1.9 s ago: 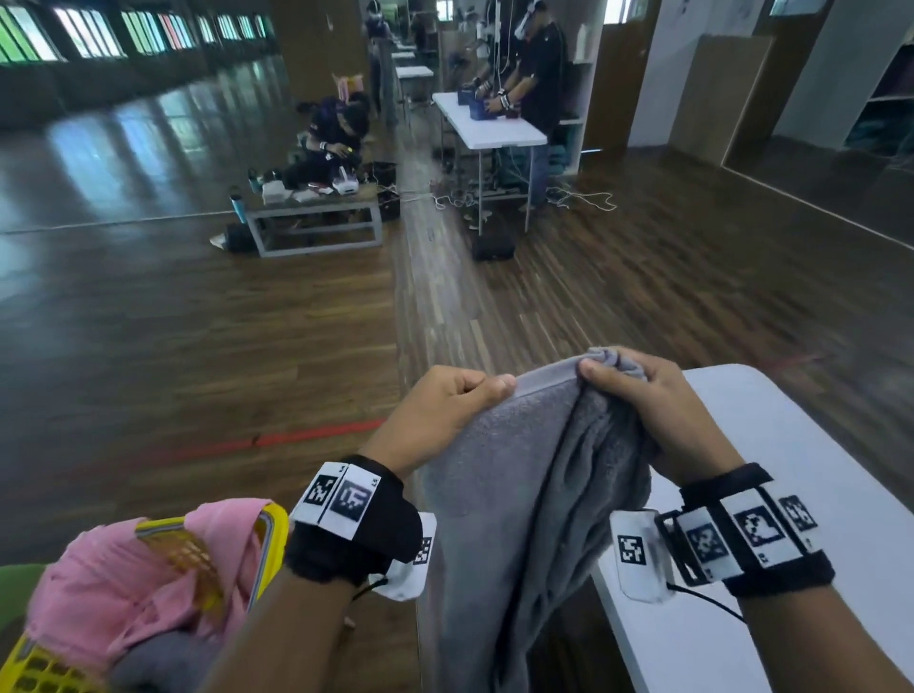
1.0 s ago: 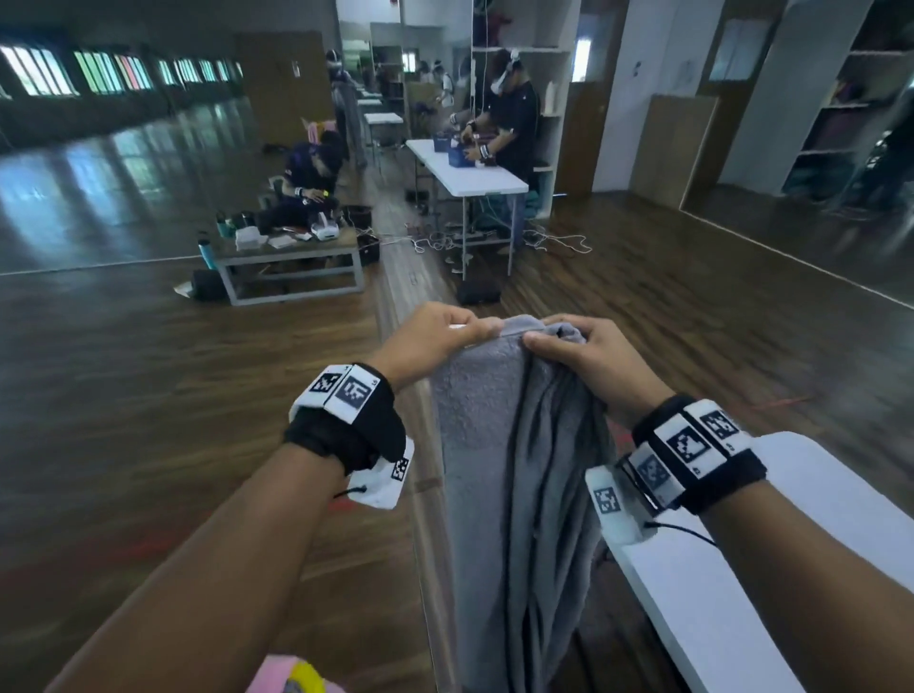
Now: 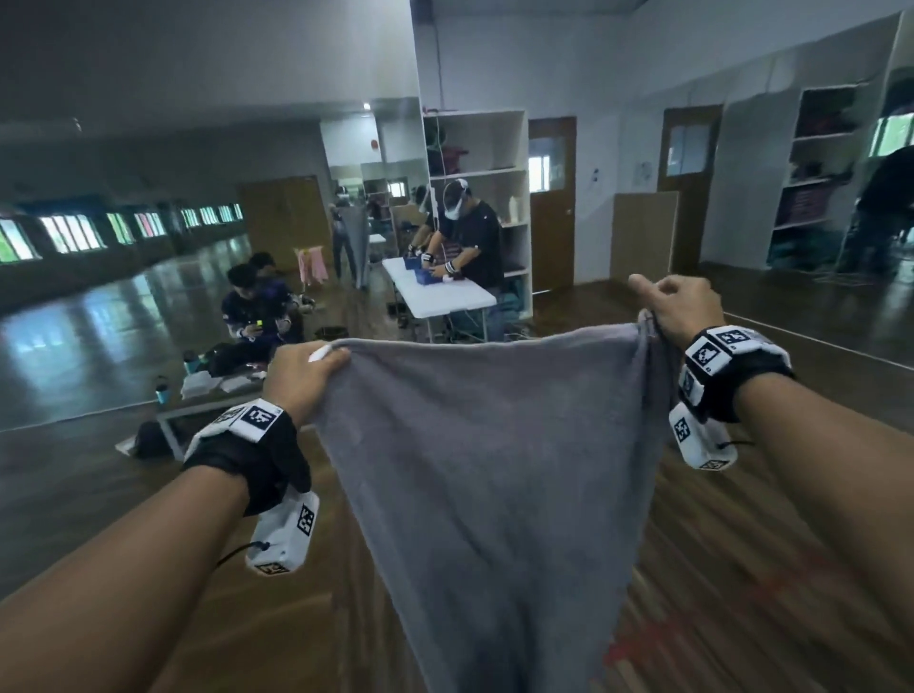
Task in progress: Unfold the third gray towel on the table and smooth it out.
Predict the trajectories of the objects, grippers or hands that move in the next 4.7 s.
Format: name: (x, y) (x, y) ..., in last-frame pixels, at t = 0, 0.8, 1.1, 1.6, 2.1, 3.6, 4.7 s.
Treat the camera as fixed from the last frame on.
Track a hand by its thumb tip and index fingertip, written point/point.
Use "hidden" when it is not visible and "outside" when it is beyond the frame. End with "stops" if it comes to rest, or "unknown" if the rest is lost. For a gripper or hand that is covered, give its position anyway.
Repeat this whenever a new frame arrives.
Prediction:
gray towel: (503, 500) outside outside outside outside hidden hidden
left hand: (346, 352)/(345, 370) outside outside unknown
right hand: (631, 275)/(642, 306) outside outside outside outside unknown

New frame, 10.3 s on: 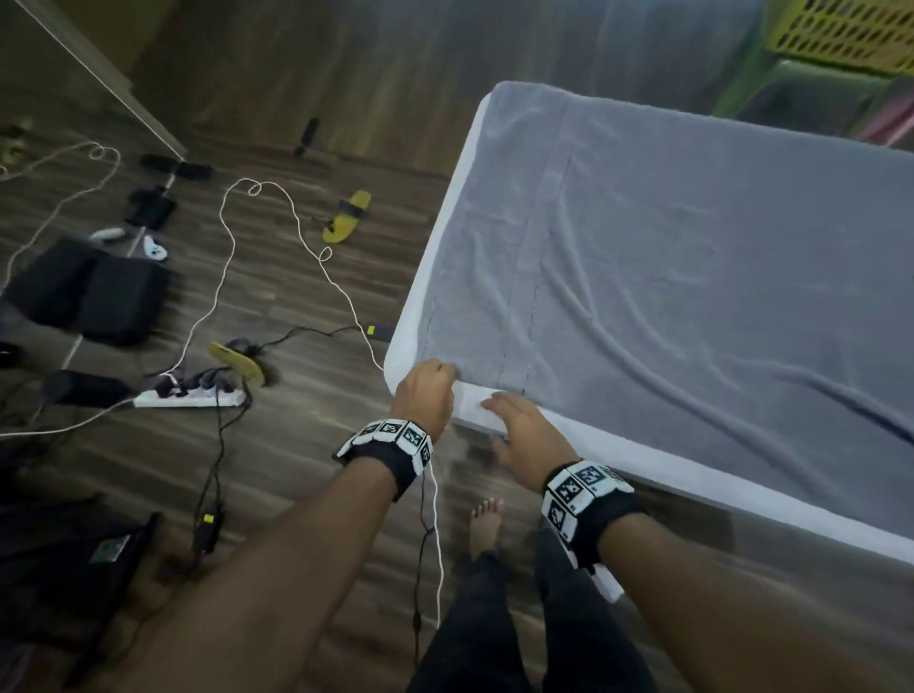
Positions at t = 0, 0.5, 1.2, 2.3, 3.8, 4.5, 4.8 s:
gray towel: (721, 286) (712, 301) (845, 355) outside stops
left hand: (439, 392)/(454, 381) (417, 397)/(426, 395) (384, 403)/(388, 397) unknown
right hand: (499, 438)/(485, 403) (467, 403)/(459, 397) (787, 552)/(786, 537) unknown

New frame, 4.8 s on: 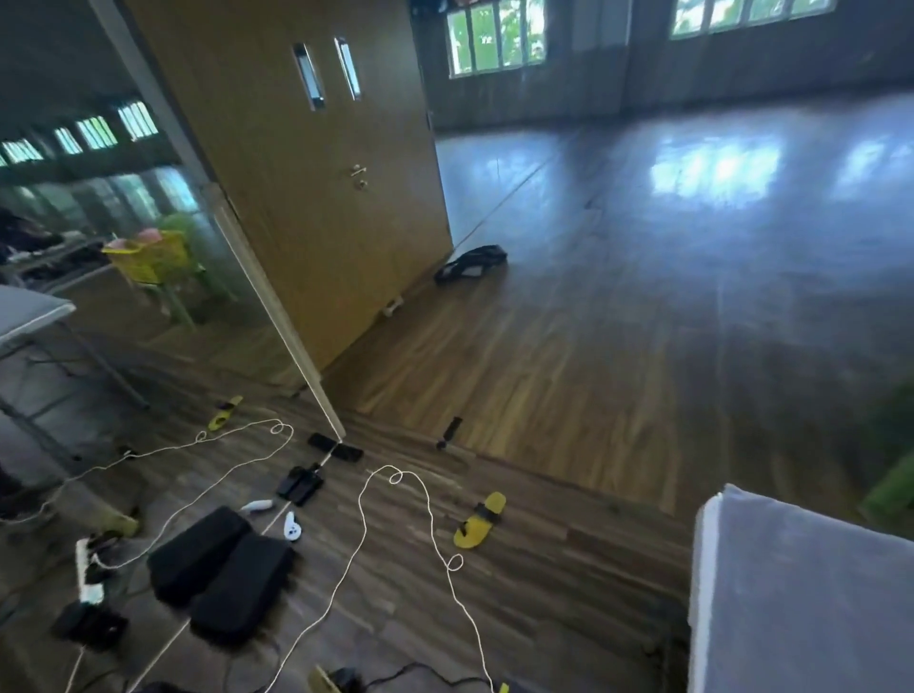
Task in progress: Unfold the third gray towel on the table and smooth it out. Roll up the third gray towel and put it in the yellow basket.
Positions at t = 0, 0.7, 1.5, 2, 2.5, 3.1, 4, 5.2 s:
gray towel: (814, 607) (814, 607) (814, 607) outside outside outside outside outside

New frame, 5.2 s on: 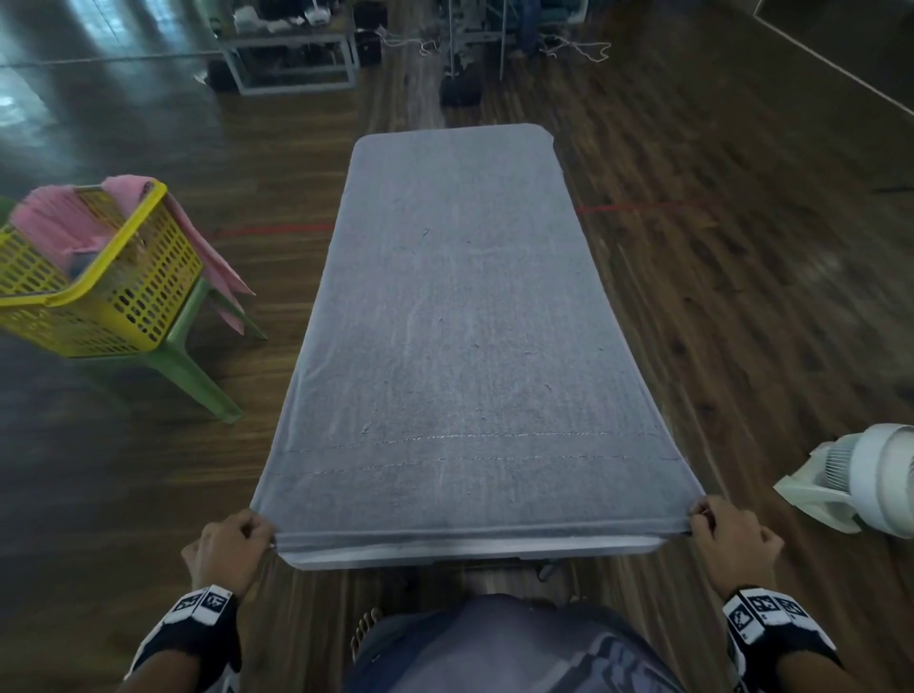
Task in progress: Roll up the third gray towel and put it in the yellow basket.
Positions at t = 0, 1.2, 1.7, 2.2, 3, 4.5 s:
gray towel: (461, 314) (463, 313) (463, 315) (462, 311) (460, 300) (459, 287)
left hand: (265, 525)/(271, 536) (288, 550)/(295, 532) (292, 531)/(290, 528) (301, 551)/(307, 524) (302, 540)/(311, 516) (305, 470)/(309, 459)
right hand: (701, 518)/(695, 522) (681, 543)/(661, 517) (676, 513)/(669, 507) (659, 537)/(649, 512) (644, 534)/(640, 512) (630, 461)/(622, 447)

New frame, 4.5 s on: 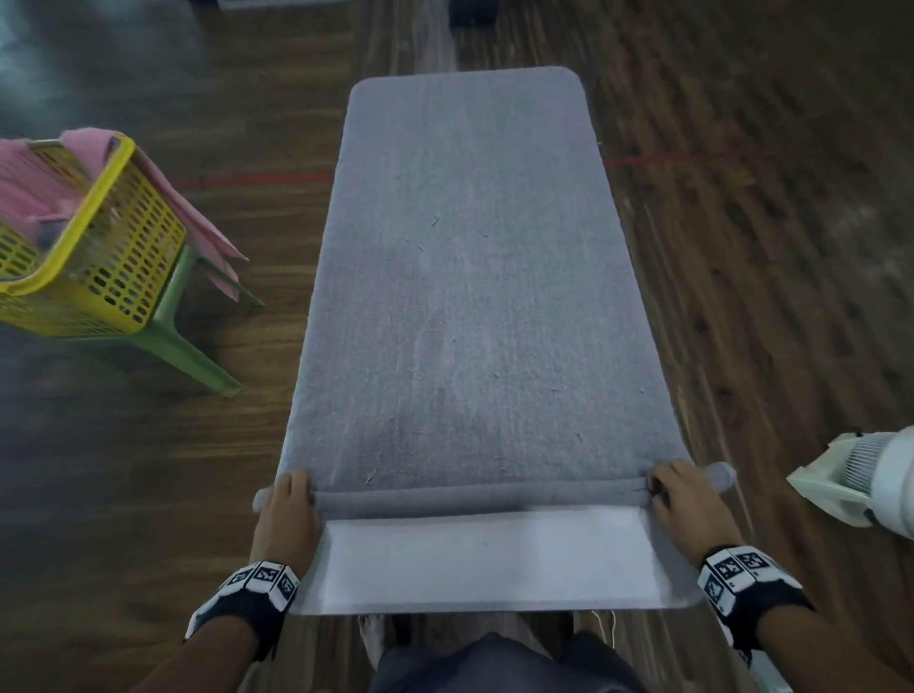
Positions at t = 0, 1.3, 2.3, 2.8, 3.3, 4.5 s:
gray towel: (474, 293) (473, 330) (475, 305) (474, 284) (472, 270) (480, 342)
left hand: (303, 512)/(307, 501) (299, 595)/(303, 572) (318, 559)/(323, 525) (316, 497)/(324, 483) (320, 458)/(322, 442) (314, 588)/(326, 567)
right hand: (662, 508)/(655, 497) (678, 558)/(675, 540) (661, 553)/(656, 514) (655, 487)/(652, 473) (650, 435)/(645, 418) (667, 566)/(656, 540)

